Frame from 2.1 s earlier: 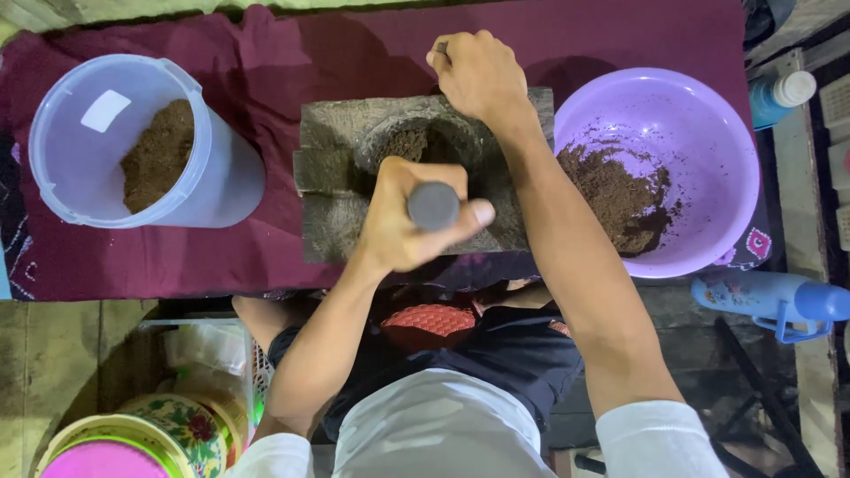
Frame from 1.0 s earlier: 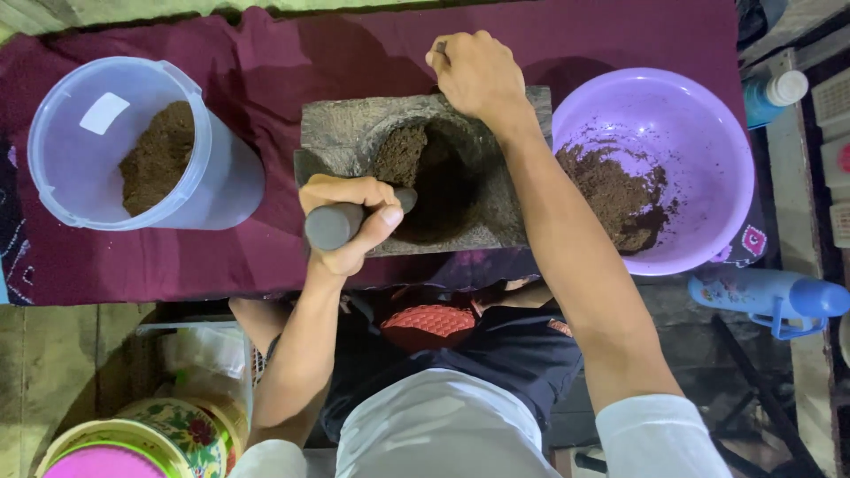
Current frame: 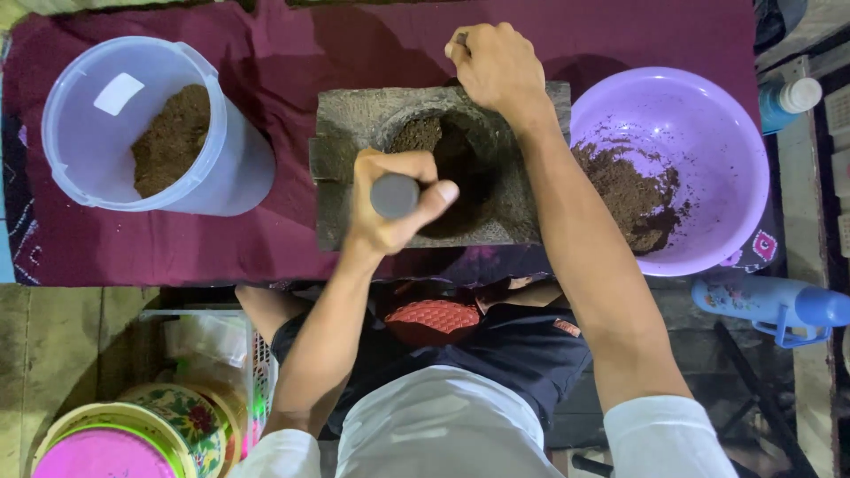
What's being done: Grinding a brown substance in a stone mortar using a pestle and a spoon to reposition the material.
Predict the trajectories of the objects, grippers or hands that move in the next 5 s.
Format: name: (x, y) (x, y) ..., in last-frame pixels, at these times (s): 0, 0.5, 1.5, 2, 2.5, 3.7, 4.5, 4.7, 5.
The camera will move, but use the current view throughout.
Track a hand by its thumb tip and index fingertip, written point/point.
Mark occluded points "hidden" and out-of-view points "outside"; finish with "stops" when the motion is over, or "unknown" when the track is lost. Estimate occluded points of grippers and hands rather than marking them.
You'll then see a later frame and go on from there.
dark gray cylindrical pestle: (397, 197) (379, 223) (381, 199) (347, 222) (349, 221) (353, 226) (356, 184) (333, 227) (360, 211)
metal spoon: (461, 41) (457, 43) (446, 58) (438, 70) (440, 129) (445, 150) (440, 124) (429, 155) (450, 142)
left hand: (448, 195)/(421, 212) (426, 228)/(415, 233) (425, 196)/(418, 208) (381, 219)/(377, 227) (395, 211)/(379, 236) (396, 213)/(380, 240) (402, 172)/(384, 210) (395, 212)/(372, 244) (412, 199)/(391, 231)
right hand: (462, 50)/(457, 54) (461, 54)/(452, 57) (455, 44)/(451, 47) (455, 52)/(445, 44) (453, 127)/(445, 132) (459, 147)/(459, 154) (442, 130)/(431, 136) (437, 155)/(437, 163) (463, 138)/(458, 143)

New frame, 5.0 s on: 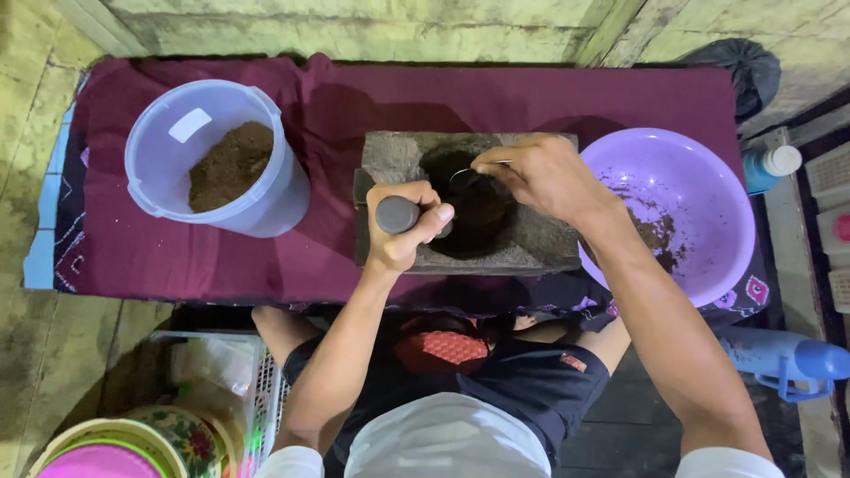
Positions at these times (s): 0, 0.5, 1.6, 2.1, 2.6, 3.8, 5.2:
dark gray cylindrical pestle: (404, 216) (373, 233) (366, 242) (405, 225) (432, 237) (413, 215) (396, 239)
metal spoon: (475, 169) (488, 174) (472, 185) (499, 127) (475, 89) (481, 79) (473, 83)
left hand: (451, 208)/(428, 237) (435, 211)/(407, 246) (418, 224)/(386, 258) (450, 218)/(436, 231) (483, 235)/(464, 244) (444, 218)/(429, 230) (415, 254)/(408, 262)
right hand: (488, 166)/(482, 170) (480, 170)/(505, 193) (485, 181)/(479, 190) (522, 115)/(507, 119) (483, 63)/(479, 76) (483, 84)/(489, 87) (476, 90)/(483, 95)

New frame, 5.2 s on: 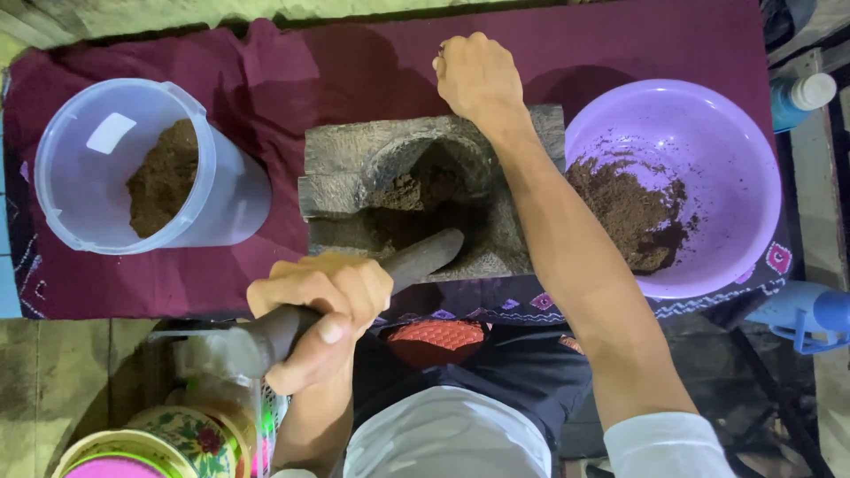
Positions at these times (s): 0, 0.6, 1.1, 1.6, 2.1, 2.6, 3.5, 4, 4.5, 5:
dark gray cylindrical pestle: (319, 312) (341, 258) (324, 260) (332, 249) (339, 166) (331, 143) (336, 152) (347, 154) (354, 159) (343, 159)
metal spoon: (442, 52) (437, 46) (440, 50) (441, 38) (472, 0) (466, 225) (426, 251) (451, 248) (441, 240) (418, 248)
left hand: (340, 334)/(339, 334) (405, 264)/(386, 281) (401, 258)/(366, 275) (378, 252)/(369, 264) (394, 142)/(379, 175) (369, 118)/(351, 146) (374, 123)/(352, 152) (392, 135)/(377, 164) (404, 144)/(379, 172) (382, 135)/(364, 163)
right hand: (446, 60)/(456, 64) (440, 59)/(450, 58) (443, 58)/(454, 58) (445, 51)/(455, 53) outside (515, 234)/(497, 226) (459, 258)/(438, 249) (484, 258)/(463, 249) (467, 243)/(444, 244) (451, 251)/(427, 253)

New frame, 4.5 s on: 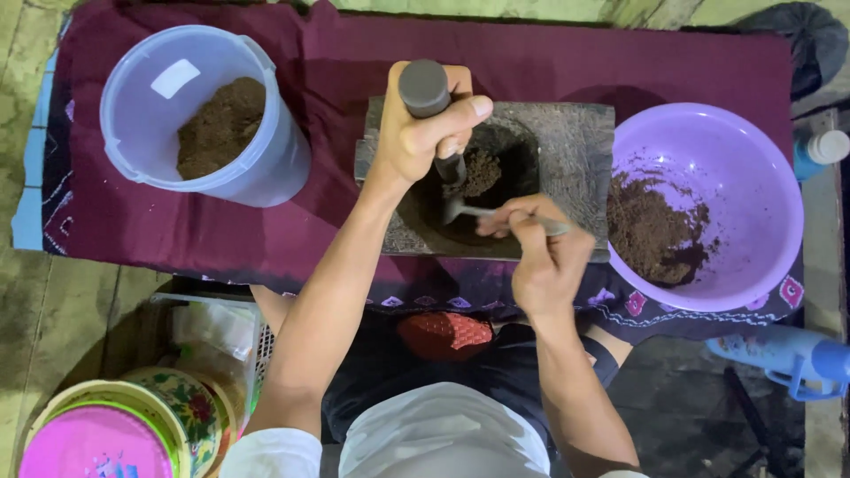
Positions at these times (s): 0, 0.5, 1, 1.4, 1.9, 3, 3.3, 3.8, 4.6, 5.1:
dark gray cylindrical pestle: (433, 117) (422, 115) (397, 134) (406, 176) (414, 210) (417, 171) (453, 186) (391, 161) (393, 231) (402, 197)
metal spoon: (494, 214) (471, 219) (573, 190) (541, 87) (498, 81) (499, 83) (493, 86) (499, 78) (496, 76) (495, 83)
left hand: (484, 108)/(453, 133) (465, 96)/(441, 123) (437, 102)/(414, 147) (454, 154)/(429, 198) (469, 209)/(459, 220) (459, 175)/(448, 190) (502, 212)/(464, 213) (409, 137)/(398, 159) (421, 216)/(409, 235) (442, 189)/(441, 204)
right hand: (520, 219)/(496, 218) (504, 225)/(479, 225) (602, 190)/(570, 200) (576, 77)/(546, 81) (502, 46)/(503, 53) (500, 43)/(507, 51) (495, 46)/(506, 55) (498, 41)/(507, 53) (498, 45)/(505, 56) (494, 46)/(500, 57)

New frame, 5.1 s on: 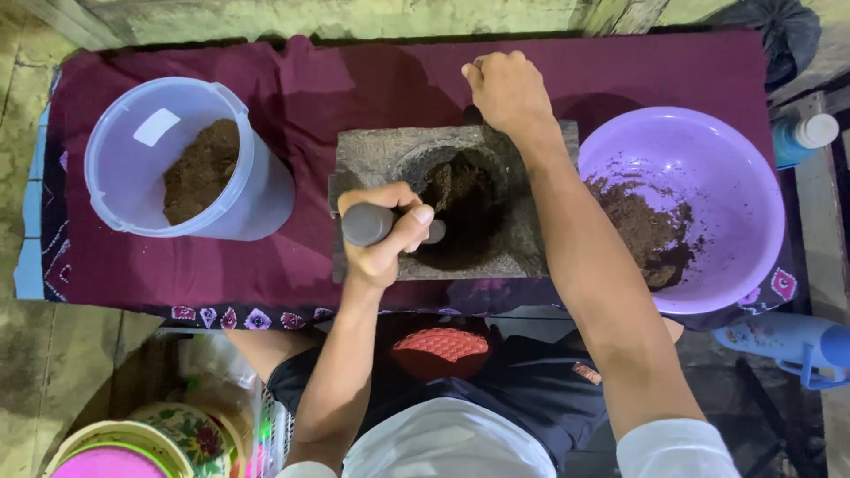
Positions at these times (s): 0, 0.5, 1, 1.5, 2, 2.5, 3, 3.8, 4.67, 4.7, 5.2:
dark gray cylindrical pestle: (384, 226) (371, 254) (368, 249) (399, 265) (412, 235) (389, 249) (391, 229) (408, 274) (379, 173) (381, 174) (369, 173)
metal spoon: (475, 104) (474, 107) (474, 107) (474, 107) (475, 109) (476, 108) (474, 106) (475, 102) (484, 60) (486, 60) (508, 91)
left hand: (422, 216)/(422, 230) (420, 255)/(422, 256) (419, 248)/(416, 252) (460, 257)/(433, 272) (464, 230)/(444, 246) (431, 239)/(427, 243) (437, 217)/(424, 232) (445, 282)/(444, 278) (408, 146)/(398, 174) (409, 143)/(402, 170) (392, 124)/(381, 167)
right hand: (471, 69)/(479, 78) (469, 77)/(476, 81) (471, 74)/(478, 81) (471, 72)/(477, 77) (472, 78)/(479, 82) (476, 75)/(485, 82) (472, 74)/(482, 81) (472, 72)/(482, 82) (478, 65)/(486, 72) (478, 65)/(486, 71) (532, 74)/(516, 74)

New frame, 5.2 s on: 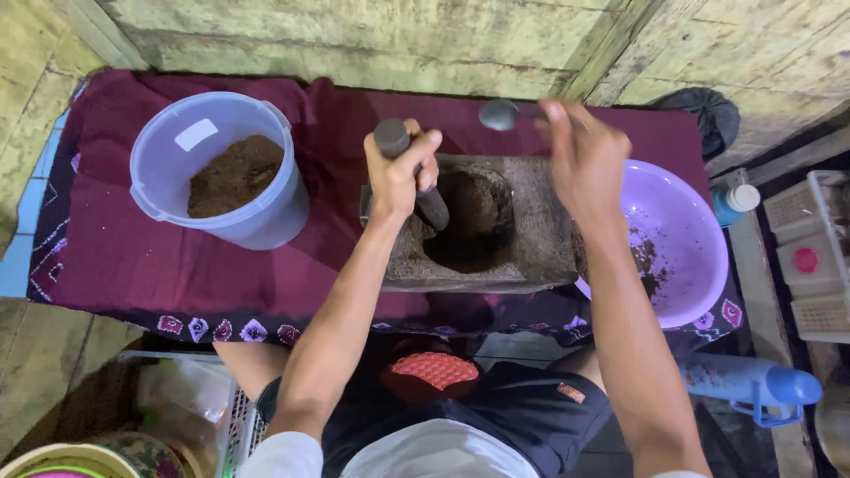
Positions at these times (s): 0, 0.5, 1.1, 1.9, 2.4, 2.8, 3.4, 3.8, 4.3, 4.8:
dark gray cylindrical pestle: (413, 175) (306, 170) (346, 134) (337, 118) (342, 125) (344, 122) (337, 118) (345, 123) stops
metal spoon: (531, 118) (525, 193) (477, 206) (468, 222) (452, 206) (445, 205) (453, 208) (492, 196) (478, 213) (461, 223)
left hand: (438, 135)/(423, 171) (365, 145)/(350, 182) (390, 106)/(374, 145) (380, 89)/(370, 112) (369, 80)/(359, 91) (374, 78)/(356, 100) (374, 84)/(353, 103) (393, 96)/(381, 134) (395, 96)/(377, 114) (396, 93)/(381, 110)
right hand: (554, 104)/(536, 106) (533, 196)/(524, 185) (487, 204)/(484, 200) (471, 223)/(461, 221) (471, 208)/(455, 207) (456, 211)/(443, 210) (455, 211)/(450, 212) (495, 192)/(511, 198) (487, 215)/(484, 209) (472, 238)/(469, 233)

